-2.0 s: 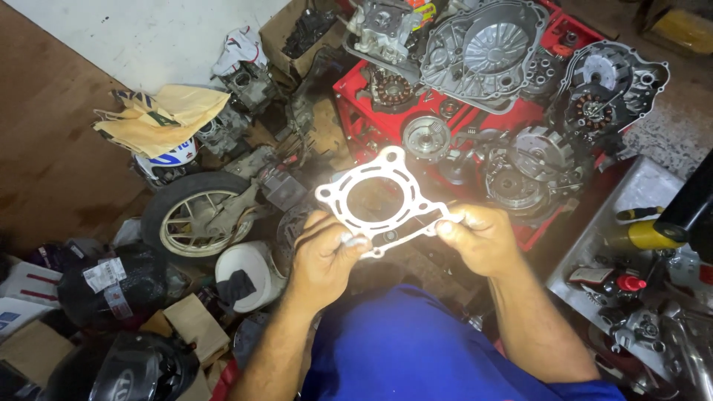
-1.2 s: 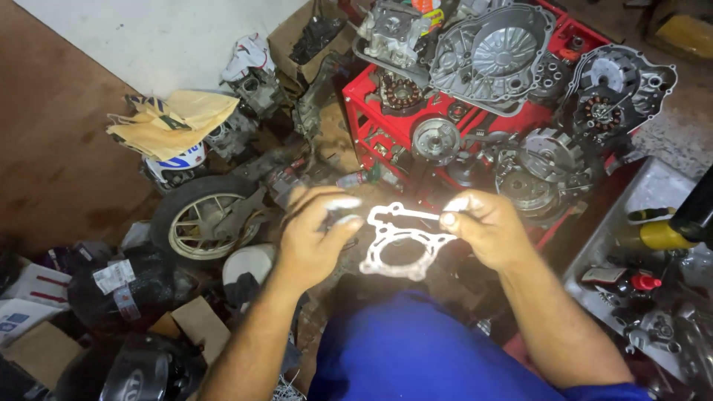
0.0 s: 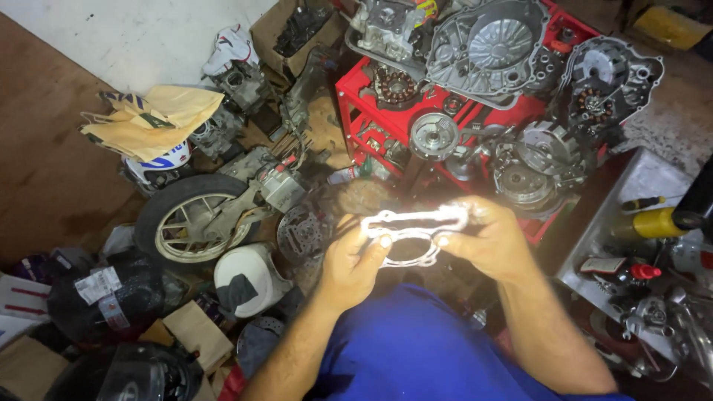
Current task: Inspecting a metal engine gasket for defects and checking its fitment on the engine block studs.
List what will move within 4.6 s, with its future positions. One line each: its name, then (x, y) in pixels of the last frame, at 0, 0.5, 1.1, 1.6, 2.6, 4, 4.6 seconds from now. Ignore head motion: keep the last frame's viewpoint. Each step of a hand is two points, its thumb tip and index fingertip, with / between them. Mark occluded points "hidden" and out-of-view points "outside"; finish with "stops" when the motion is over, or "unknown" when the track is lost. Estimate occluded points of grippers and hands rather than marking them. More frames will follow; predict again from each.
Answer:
silver metal cylinder gasket: (412, 235) (417, 244) (420, 243) (441, 230) (413, 340) (411, 257) (415, 179)
left hand: (388, 237)/(387, 243) (419, 238)/(397, 236) (414, 236)/(400, 238) (450, 233)/(437, 186) (418, 387)/(406, 378) (418, 309)/(415, 323) (408, 229)/(415, 246)
right hand: (430, 241)/(438, 223) (418, 249)/(426, 252) (422, 250)/(423, 244) (447, 246)/(450, 242) (420, 358)/(437, 356) (425, 255)/(433, 256) (447, 234)/(452, 214)

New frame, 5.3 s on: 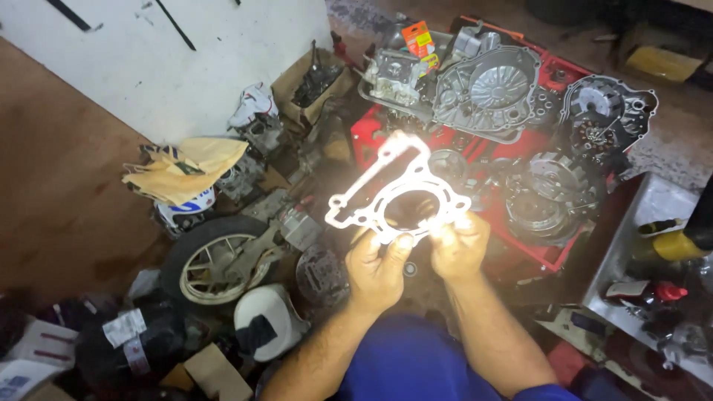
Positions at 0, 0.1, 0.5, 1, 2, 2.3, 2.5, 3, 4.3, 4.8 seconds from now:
silver metal cylinder gasket: (396, 194) (389, 189) (394, 191) (429, 192) (496, 224) (498, 228) (501, 233) (510, 215) (536, 232) (525, 234)
left hand: (407, 235)/(402, 232) (400, 233)/(398, 228) (396, 234)/(398, 233) (441, 239)/(439, 229) (479, 259)/(466, 279) (501, 258)/(480, 282) (492, 263)/(465, 286) (496, 244)/(485, 260) (538, 268)/(521, 266) (519, 267)/(503, 268)
right hand: (426, 210)/(428, 227) (427, 208)/(429, 230) (429, 221)/(440, 247) (477, 223)/(481, 252) (527, 245)/(530, 253) (528, 240)/(531, 258) (515, 249)/(527, 253) (514, 237)/(526, 242) (548, 241)/(550, 238) (536, 252)/(541, 242)

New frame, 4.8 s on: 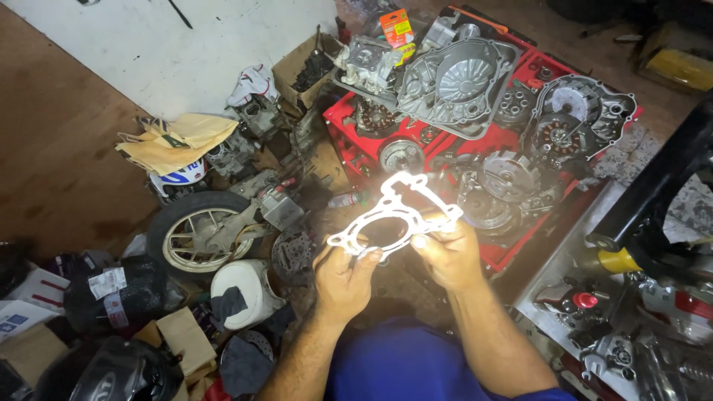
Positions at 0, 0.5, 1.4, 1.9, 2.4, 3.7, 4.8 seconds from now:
silver metal cylinder gasket: (396, 218) (370, 218) (363, 233) (331, 248) (276, 303) (257, 358) (323, 236)
left hand: (376, 248)/(367, 248) (349, 245)/(337, 259) (365, 258)/(360, 267) (345, 284)/(342, 279) (269, 352)/(271, 347) outside (334, 279)/(322, 288)
right hand: (408, 237)/(414, 228) (417, 238)/(411, 240) (411, 243)/(418, 273) (366, 267)/(372, 285) (330, 307)/(343, 330) (291, 368)/(296, 378) (363, 238)/(357, 251)

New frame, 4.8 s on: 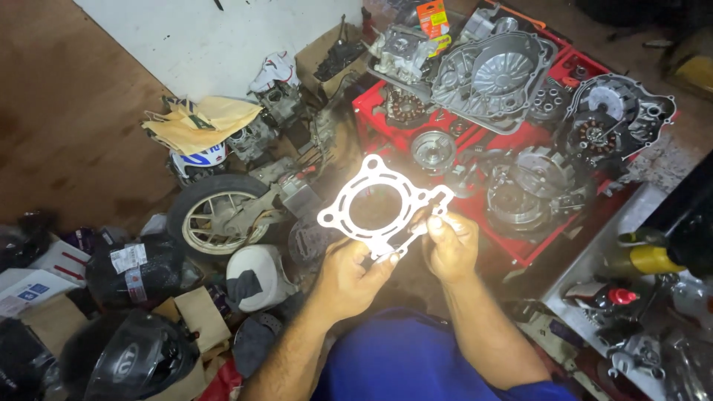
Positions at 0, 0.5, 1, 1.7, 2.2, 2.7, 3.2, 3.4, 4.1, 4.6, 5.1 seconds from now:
silver metal cylinder gasket: (383, 212) (409, 193) (374, 188) (355, 194) (373, 206) (398, 198) (423, 201) (430, 205) (411, 201) (393, 196) (378, 196)
left hand: (394, 253)/(381, 261) (408, 216)/(399, 229) (360, 208)/(354, 222) (337, 202)/(324, 212) (365, 220)/(357, 216) (395, 206)/(382, 203) (409, 206)/(392, 222) (415, 215)/(397, 223) (402, 211)/(376, 223) (367, 192)/(349, 213) (352, 181)/(330, 196)
right hand: (424, 215)/(415, 229) (453, 203)/(457, 230) (433, 212)/(424, 207) (358, 210)/(369, 215) (389, 216)/(396, 243) (415, 210)/(424, 242) (425, 222)/(430, 231) (428, 225)/(436, 227) (438, 207)/(441, 232) (423, 208)/(421, 222) (414, 198)/(417, 212)

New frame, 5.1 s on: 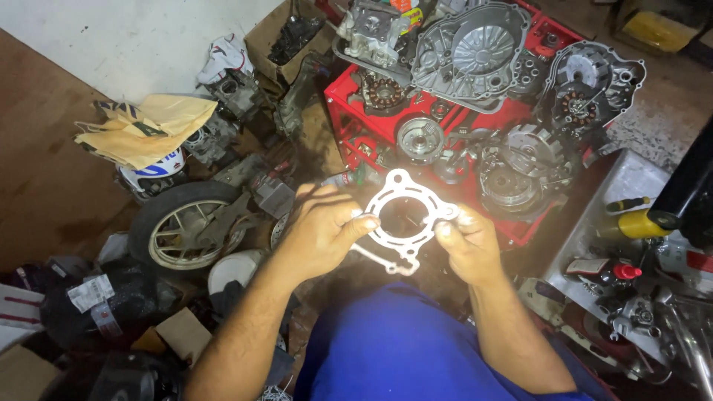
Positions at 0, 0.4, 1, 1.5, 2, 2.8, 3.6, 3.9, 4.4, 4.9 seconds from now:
silver metal cylinder gasket: (399, 223) (405, 207) (409, 228) (406, 216) (397, 223) (393, 233) (393, 235) (399, 238) (399, 232) (395, 228)
left hand: (378, 220)/(349, 235) (395, 236)/(391, 220) (400, 235)/(390, 246) (390, 241)/(402, 250) (374, 243)/(386, 254) (390, 251)/(384, 255) (385, 256)/(372, 267) (394, 256)/(381, 269) (395, 251)/(381, 266) (392, 245)/(375, 262)
right hand: (432, 216)/(436, 230) (438, 215)/(440, 218) (438, 233)/(440, 239) (406, 250)/(411, 231) (390, 254)/(391, 246) (399, 252)/(398, 253) (421, 256)/(427, 257) (419, 247)/(427, 251) (435, 241)/(446, 263) (453, 228)/(454, 253)

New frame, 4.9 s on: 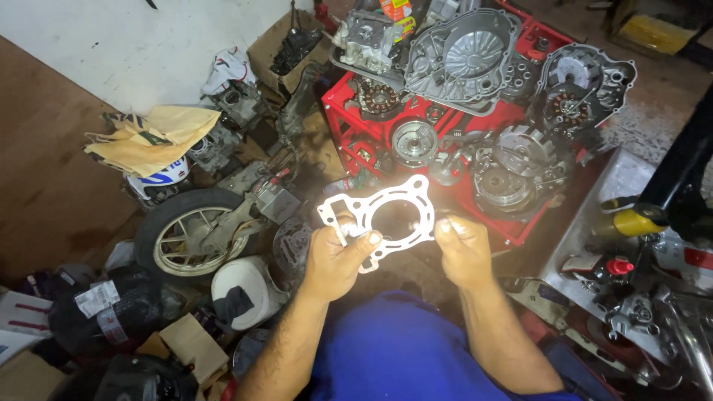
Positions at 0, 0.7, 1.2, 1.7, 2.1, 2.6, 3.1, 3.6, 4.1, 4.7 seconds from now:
silver metal cylinder gasket: (383, 221) (416, 217) (434, 236) (452, 283) (421, 383) outside (445, 289) (512, 221) (516, 162) (528, 129)
left hand: (378, 235)/(362, 252) (412, 226)/(404, 237) (421, 231)/(420, 249) (437, 286)/(429, 293) (412, 399)/outside outside (431, 303)/(426, 296) (487, 234)/(472, 243) (490, 180)/(485, 191) (484, 146)/(478, 150)
right hand: (441, 220)/(443, 245) (454, 218)/(460, 230) (472, 237)/(480, 250) (481, 287)/(481, 255) (435, 384)/(441, 381) outside (472, 295)/(477, 305) (558, 219)/(554, 242) (548, 186)/(545, 210) (537, 157)/(526, 180)

